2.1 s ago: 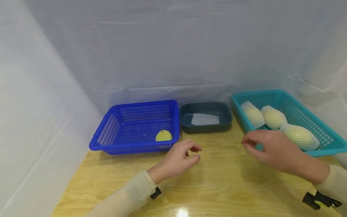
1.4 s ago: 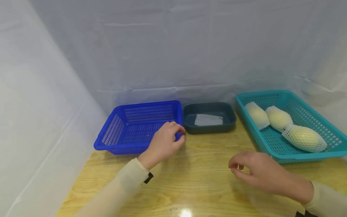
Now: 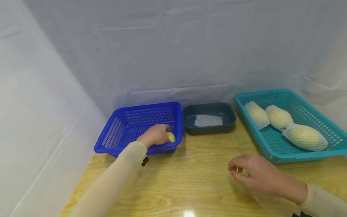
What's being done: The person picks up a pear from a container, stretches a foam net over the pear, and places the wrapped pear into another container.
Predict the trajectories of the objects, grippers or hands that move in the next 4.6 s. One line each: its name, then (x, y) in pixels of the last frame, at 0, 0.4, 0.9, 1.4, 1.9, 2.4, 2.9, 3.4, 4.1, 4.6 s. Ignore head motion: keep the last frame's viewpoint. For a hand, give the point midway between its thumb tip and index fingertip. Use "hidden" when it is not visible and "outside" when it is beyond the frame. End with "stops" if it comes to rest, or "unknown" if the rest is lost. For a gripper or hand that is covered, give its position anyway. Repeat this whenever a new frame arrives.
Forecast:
yellow pear: (168, 138) (167, 137) (165, 130) (173, 125) (185, 131) (176, 131) (167, 131) (168, 133) (190, 137) (203, 150)
left hand: (167, 136) (167, 134) (165, 126) (172, 121) (184, 127) (175, 126) (165, 126) (166, 128) (189, 132) (201, 144)
right hand: (223, 170) (223, 170) (222, 170) (223, 171) (223, 171) (221, 169) (216, 166) (215, 167) (218, 167) (220, 168)

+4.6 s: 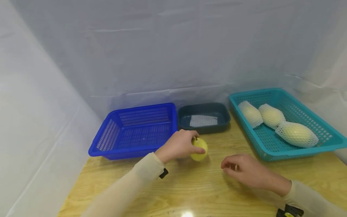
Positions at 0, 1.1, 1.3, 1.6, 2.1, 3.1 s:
yellow pear: (198, 149) (205, 153) stops
left hand: (197, 143) (203, 148) (203, 147) (203, 147) (198, 148) unknown
right hand: (216, 167) (216, 165) (215, 162) (212, 150) (202, 120) unknown

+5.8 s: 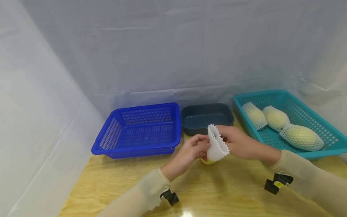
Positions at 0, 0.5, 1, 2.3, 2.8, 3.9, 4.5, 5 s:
white foam net sleeve: (216, 144) (220, 144) (218, 143) (208, 136) (207, 141) (208, 149) (209, 151) (209, 152)
left hand: (205, 141) (204, 143) (203, 144) (194, 143) (194, 148) (191, 155) (190, 158) (195, 159)

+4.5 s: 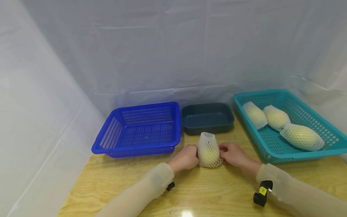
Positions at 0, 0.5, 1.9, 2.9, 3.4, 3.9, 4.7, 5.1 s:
yellow pear: (209, 155) (209, 155) (209, 148) (209, 145) (210, 144) (208, 142) (210, 141) (211, 144)
white foam net sleeve: (209, 151) (209, 152) (209, 146) (209, 144) (210, 143) (208, 142) (210, 142) (211, 144)
left hand: (190, 157) (195, 159) (200, 147) (201, 146) (202, 144) (201, 138) (203, 138) (203, 143)
right hand: (213, 152) (213, 151) (205, 146) (208, 145) (207, 144) (208, 141) (210, 134) (209, 137)

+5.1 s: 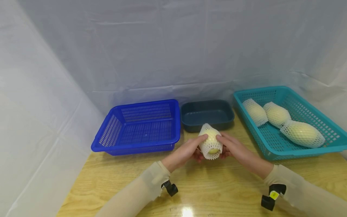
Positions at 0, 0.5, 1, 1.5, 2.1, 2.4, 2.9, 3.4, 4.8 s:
yellow pear: (211, 142) (211, 143) (210, 144) (209, 143) (211, 144) (212, 143) (213, 143) (212, 144) (219, 143)
white foam net sleeve: (211, 142) (211, 143) (210, 145) (209, 143) (211, 144) (212, 145) (213, 144) (212, 144) (219, 143)
left hand: (203, 141) (203, 140) (205, 140) (202, 138) (202, 139) (203, 139) (207, 139) (209, 141) (210, 136)
right hand: (209, 134) (210, 135) (208, 136) (210, 134) (207, 136) (208, 136) (208, 139) (207, 141) (212, 140)

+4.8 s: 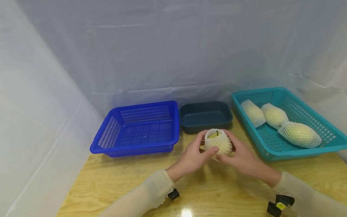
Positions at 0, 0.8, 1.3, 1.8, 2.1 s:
yellow pear: (218, 143) (240, 142) (255, 133) (270, 126) (277, 122)
white foam net sleeve: (218, 143) (240, 142) (255, 133) (270, 126) (277, 122)
left hand: (209, 137) (209, 136) (221, 132) (239, 128) (244, 127)
right hand: (211, 141) (233, 136) (249, 129) (264, 119) (270, 118)

